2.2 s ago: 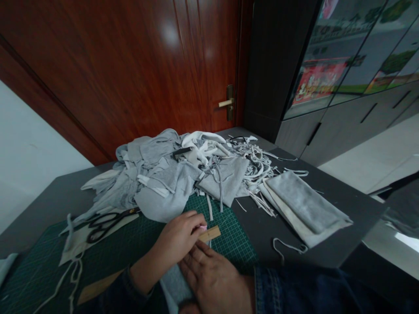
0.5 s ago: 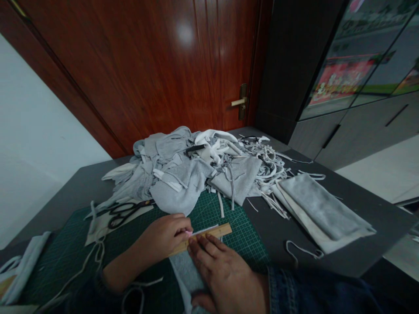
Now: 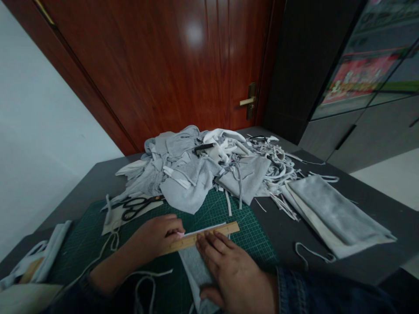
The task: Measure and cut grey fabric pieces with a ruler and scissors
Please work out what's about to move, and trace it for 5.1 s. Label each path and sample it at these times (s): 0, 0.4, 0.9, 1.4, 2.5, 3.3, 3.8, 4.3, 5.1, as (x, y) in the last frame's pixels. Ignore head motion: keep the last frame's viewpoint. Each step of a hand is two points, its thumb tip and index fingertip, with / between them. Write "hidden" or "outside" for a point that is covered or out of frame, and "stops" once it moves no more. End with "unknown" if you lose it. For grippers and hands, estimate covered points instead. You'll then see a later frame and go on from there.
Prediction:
wooden ruler: (183, 242) (179, 245) (174, 247) (179, 244) (184, 217) (179, 214) (178, 260) (180, 260) (168, 227)
pink tailor's chalk: (180, 235) (173, 237) (169, 222) stops
small grey fabric piece: (198, 270) (198, 270) (198, 270) (198, 270) (213, 264) (183, 244) (186, 247) (190, 246) (185, 250)
left hand: (180, 234)/(178, 241) (175, 236)/(173, 241) (171, 221)/(174, 217) (169, 251)/(174, 247) (179, 226)/(179, 232) (170, 222)/(175, 219) (169, 274)/(180, 247) (173, 275)/(185, 247) (171, 256)/(167, 237)
right hand: (196, 301)/(196, 243) (201, 301)/(195, 245) (199, 303)/(195, 245) (209, 278)/(198, 237) (219, 234)/(218, 237) (208, 246)/(209, 245) (210, 259)/(202, 250) (218, 272)/(210, 267) (212, 264)/(199, 255)

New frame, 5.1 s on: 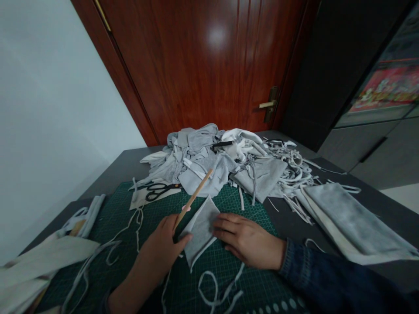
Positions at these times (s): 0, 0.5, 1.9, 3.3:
wooden ruler: (185, 210) (195, 206) (199, 187) (195, 218)
small grey fabric piece: (202, 229) (210, 230) (211, 214) (213, 229)
left hand: (186, 235)/(183, 219) (194, 218)/(192, 219) (204, 208)/(199, 208) (189, 228)/(193, 226)
right hand: (224, 247)/(212, 237) (214, 265)/(206, 263) (223, 202)/(224, 211) (229, 226)/(222, 233)

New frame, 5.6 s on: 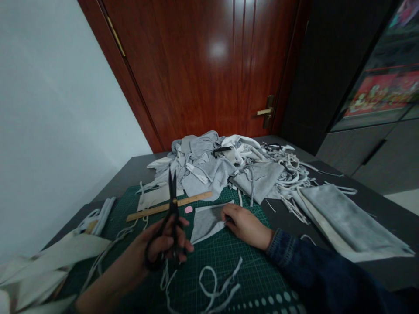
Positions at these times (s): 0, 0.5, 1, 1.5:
small grey fabric piece: (208, 222) (213, 229) (216, 227) (211, 236)
right hand: (230, 223)/(223, 223) (230, 237)/(225, 239) (216, 272)/(208, 261) (217, 256)/(208, 258)

